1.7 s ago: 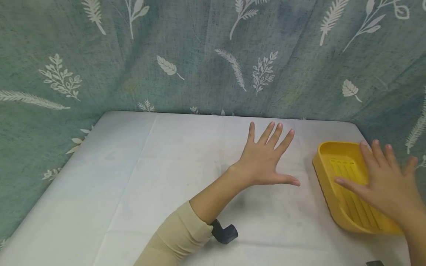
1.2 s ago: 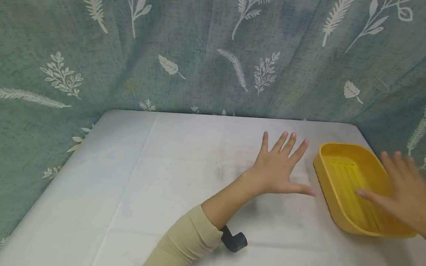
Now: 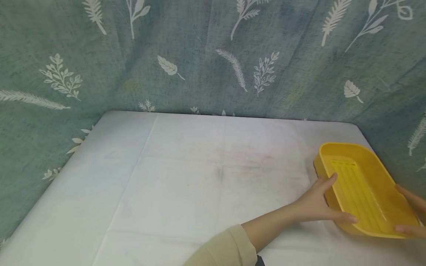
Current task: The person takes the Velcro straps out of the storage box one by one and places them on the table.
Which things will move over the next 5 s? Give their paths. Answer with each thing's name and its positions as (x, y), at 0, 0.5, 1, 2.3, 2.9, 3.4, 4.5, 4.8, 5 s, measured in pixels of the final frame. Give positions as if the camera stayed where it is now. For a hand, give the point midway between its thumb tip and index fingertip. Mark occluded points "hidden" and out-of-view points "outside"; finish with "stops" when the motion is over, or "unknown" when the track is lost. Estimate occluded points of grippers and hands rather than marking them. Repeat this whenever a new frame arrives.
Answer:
yellow plastic storage box: (364, 190) (362, 190) (354, 188) (330, 183) (321, 182) (310, 180) (288, 178) (283, 177) (278, 177)
left hand: (335, 192) (336, 192) (326, 191) (299, 185) (288, 184) (278, 182) (254, 180) (249, 180) (244, 180)
right hand: (385, 203) (385, 201) (374, 198) (348, 193) (338, 191) (327, 189) (304, 186) (298, 185) (293, 185)

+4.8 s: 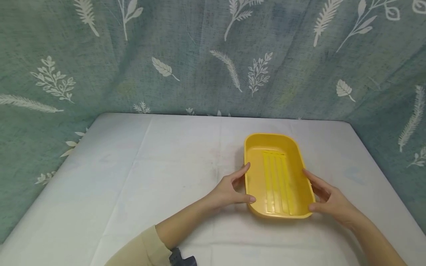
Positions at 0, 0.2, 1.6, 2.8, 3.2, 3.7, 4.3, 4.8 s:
yellow plastic storage box: (278, 176) (273, 176) (248, 176) (239, 175) stops
left hand: (244, 179) (240, 179) (213, 181) (200, 161) (206, 144) (226, 130) (245, 135) (248, 148)
right hand: (293, 184) (288, 183) (264, 181) (259, 178) stops

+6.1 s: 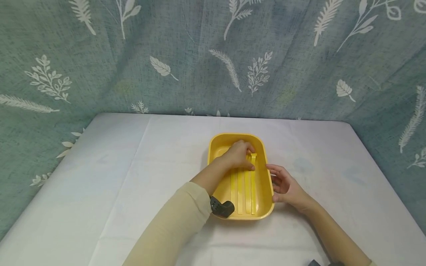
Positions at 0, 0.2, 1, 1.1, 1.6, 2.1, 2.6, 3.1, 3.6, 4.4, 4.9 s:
yellow Velcro strap: (253, 184) (250, 185) (251, 184) (251, 183) (256, 174) (260, 166) (260, 160) (265, 156) stops
yellow Velcro strap: (247, 184) (247, 184) (247, 184) (247, 182) (252, 177) (254, 172) (255, 168) (261, 170) stops
left hand: (246, 160) (248, 159) (249, 163) (250, 163) (254, 150) (260, 143) (260, 142) (263, 146) (262, 148) stops

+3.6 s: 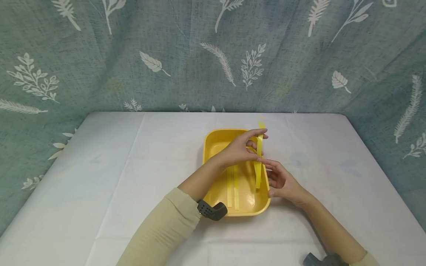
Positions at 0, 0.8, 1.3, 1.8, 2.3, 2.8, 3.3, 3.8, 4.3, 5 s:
yellow Velcro strap: (260, 151) (259, 152) (258, 152) (256, 144) (256, 139) (258, 139) (260, 139) (259, 142) (264, 140) (266, 137)
yellow Velcro strap: (256, 166) (254, 167) (254, 167) (253, 160) (254, 156) (254, 158) (254, 157) hidden hidden hidden
left hand: (257, 144) (255, 145) (255, 145) (251, 132) (254, 142) (253, 143) (255, 146) (255, 140) (255, 140) (254, 143)

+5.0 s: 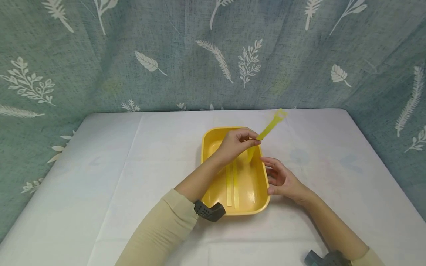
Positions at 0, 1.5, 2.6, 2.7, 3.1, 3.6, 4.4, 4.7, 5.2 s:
yellow Velcro strap: (264, 134) (253, 130) (261, 139) (261, 136) (258, 129) (264, 138) (253, 133) (254, 134) (260, 132)
yellow Velcro strap: hidden (252, 153) (248, 144) (247, 144) (245, 142) (247, 145) hidden hidden hidden

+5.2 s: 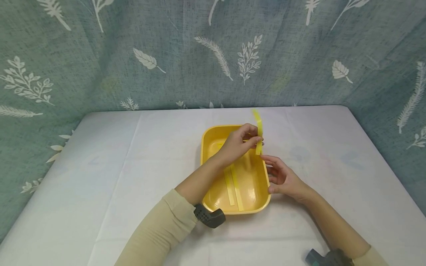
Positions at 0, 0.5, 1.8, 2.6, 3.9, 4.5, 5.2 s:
yellow Velcro strap: (260, 130) (260, 130) (247, 130) (249, 125) (238, 130) (228, 131) (217, 129)
left hand: (252, 137) (252, 140) (244, 142) (243, 137) (234, 127) (226, 124) (215, 124)

